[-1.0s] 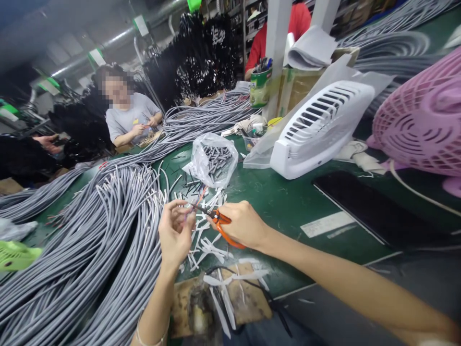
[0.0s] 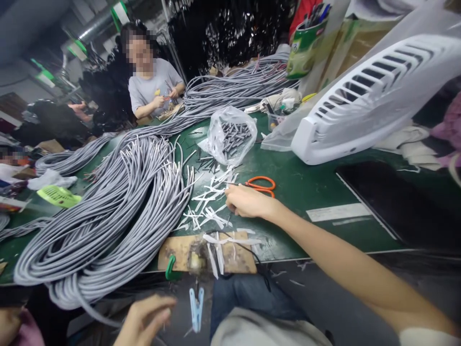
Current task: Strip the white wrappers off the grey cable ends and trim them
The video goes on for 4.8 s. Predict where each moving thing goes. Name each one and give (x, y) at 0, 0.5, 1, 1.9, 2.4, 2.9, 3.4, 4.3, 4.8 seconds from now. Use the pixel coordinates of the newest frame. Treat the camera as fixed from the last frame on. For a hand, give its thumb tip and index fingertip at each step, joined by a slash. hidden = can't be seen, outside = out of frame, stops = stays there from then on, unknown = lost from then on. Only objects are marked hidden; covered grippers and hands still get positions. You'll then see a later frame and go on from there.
right hand: (240, 208)/(236, 214) (245, 192)/(235, 197) (165, 199)/(174, 205) (178, 198)/(180, 204) (176, 201)/(180, 209) (163, 220)/(169, 228) (173, 202)/(181, 215) (170, 205)/(175, 215) (170, 203)/(176, 215)

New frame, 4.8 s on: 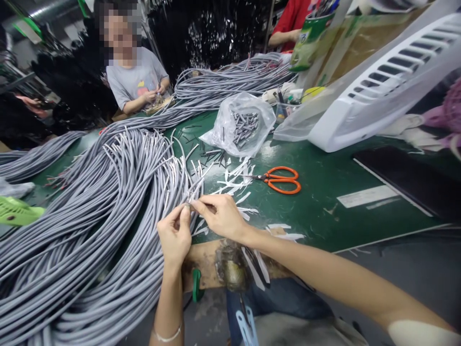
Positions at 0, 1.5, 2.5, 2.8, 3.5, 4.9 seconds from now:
grey cable: (184, 208) (194, 206) (179, 208) (181, 209) (181, 212) (159, 202)
left hand: (187, 206)/(193, 209) (193, 208)/(194, 205) (182, 209)/(186, 207) (182, 209)/(187, 215) (184, 212)/(188, 224) (166, 202)/(175, 207)
right hand: (193, 202)/(198, 216) (233, 169)/(227, 188) (195, 198)/(193, 197) (196, 199)/(194, 208) (189, 204)/(191, 214) (182, 256)/(186, 262)

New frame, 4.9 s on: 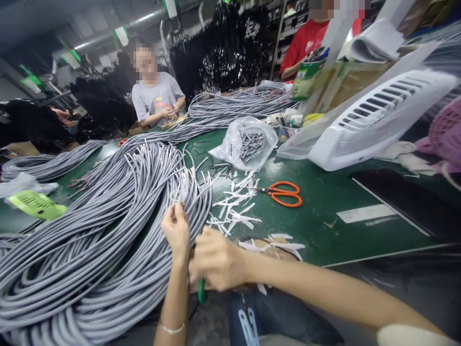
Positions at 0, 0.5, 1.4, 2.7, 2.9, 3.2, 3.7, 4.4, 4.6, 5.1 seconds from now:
grey cable: (177, 204) (198, 213) (202, 213) (210, 208) (210, 223) (197, 226) (186, 212) (191, 222) (191, 225) (200, 227)
thin black sleeve: hidden hidden hidden hidden hidden hidden hidden (221, 220) (234, 197) (243, 196)
left hand: (184, 204)/(190, 210) (199, 213)/(199, 216) (202, 214)/(204, 213) (206, 218)/(214, 210) (204, 223)/(213, 230) (198, 223)/(186, 232) (193, 213)/(181, 208) (197, 220)/(198, 221) (197, 225)/(193, 225) (200, 227)/(200, 227)
right hand: (197, 247)/(198, 256) (212, 192)/(211, 199) (214, 204)/(214, 211) (219, 189)/(227, 202) (253, 161)/(252, 173) (202, 231)/(190, 198) (196, 212)/(202, 195) (204, 210)/(201, 214) (222, 191)/(221, 195) (211, 216)/(204, 197)

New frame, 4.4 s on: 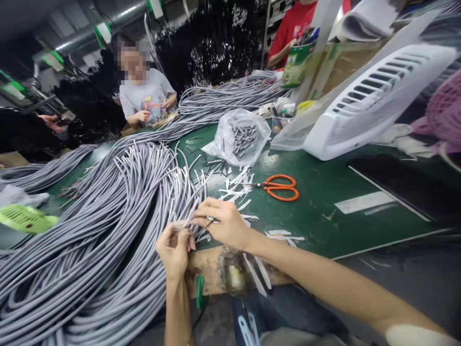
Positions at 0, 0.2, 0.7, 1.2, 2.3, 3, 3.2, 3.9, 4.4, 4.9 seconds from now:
grey cable: (181, 227) (181, 230) (191, 231) (195, 230) (193, 221) (188, 220) (181, 223) (186, 227) (189, 223) (192, 223)
thin black sleeve: (213, 222) (226, 196) (235, 195) (245, 194) (220, 235) (221, 217) (240, 180) hidden hidden hidden
left hand: (187, 225)/(189, 225) (188, 230)/(184, 230) (191, 231)/(191, 232) (193, 230)/(195, 231) (194, 225)/(196, 223) (190, 221)/(194, 224) (184, 224)/(186, 223) (186, 226)/(185, 225) (189, 227)/(194, 224) (192, 225)/(198, 236)
right hand: (194, 213)/(192, 217) (213, 190)/(212, 194) (202, 219)/(194, 198) (213, 206)/(205, 192) (206, 214)/(211, 207) (207, 212)/(200, 195) (226, 186)/(222, 177) (206, 204)/(213, 203) (201, 216)/(206, 220) (201, 219)/(207, 224)

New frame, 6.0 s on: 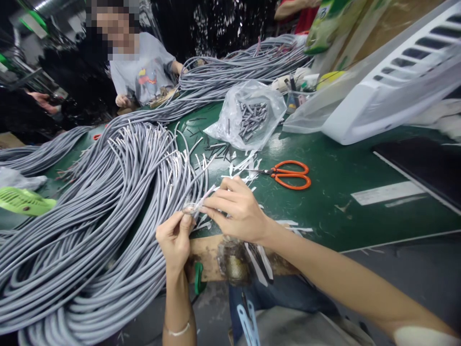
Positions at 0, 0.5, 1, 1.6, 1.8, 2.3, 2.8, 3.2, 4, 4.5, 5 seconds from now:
grey cable: (189, 211) (188, 213) (180, 209) (180, 210) (177, 211) (185, 209) (174, 213) (172, 218) (187, 219) (187, 197) (182, 198)
thin black sleeve: hidden hidden (218, 220) (244, 196) (253, 188) (221, 208) hidden hidden hidden hidden hidden
left hand: (188, 212)/(195, 219) (186, 214)/(191, 206) (184, 213)/(172, 209) (181, 212)/(169, 214) (181, 213)/(168, 214) (191, 213)/(186, 203) (167, 210)/(175, 213) (178, 216)/(171, 212) (190, 216)/(184, 219) (198, 195)/(195, 186) (181, 187)/(186, 193)
right hand: (199, 206)/(204, 208) (204, 212)/(212, 219) (198, 204)/(202, 203) (217, 215)/(217, 223) (216, 200)/(213, 196) (195, 206)/(194, 210) (200, 198)/(200, 202) (202, 190)/(201, 195) (206, 195)/(200, 198) (205, 171)/(204, 182) (193, 192)/(189, 184)

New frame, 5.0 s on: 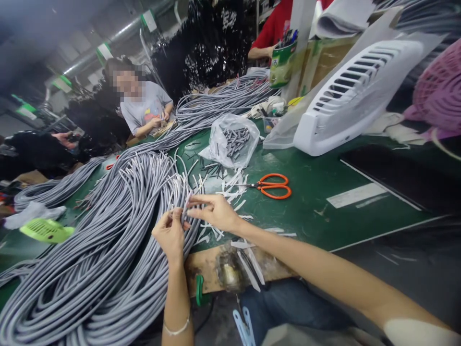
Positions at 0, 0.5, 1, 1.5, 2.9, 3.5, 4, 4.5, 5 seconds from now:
grey cable: (180, 215) (179, 216) (191, 212) (191, 210) (194, 207) (196, 209) (186, 211) (183, 217) (187, 219)
left hand: (179, 206)/(184, 211) (175, 209)/(179, 215) (192, 212)/(196, 209) (190, 211)/(193, 205) (196, 207)/(201, 217) (195, 208)/(200, 208) (187, 206)/(192, 219) (183, 216)/(189, 227) (193, 221)/(192, 210)
right hand: (187, 209)/(185, 203) (197, 216)/(194, 219) (196, 204)/(196, 201) (201, 212)/(191, 212) (205, 200)/(201, 204) (200, 206)/(208, 214) (202, 214)/(206, 223) (207, 213)/(210, 218) (194, 221)/(193, 215)

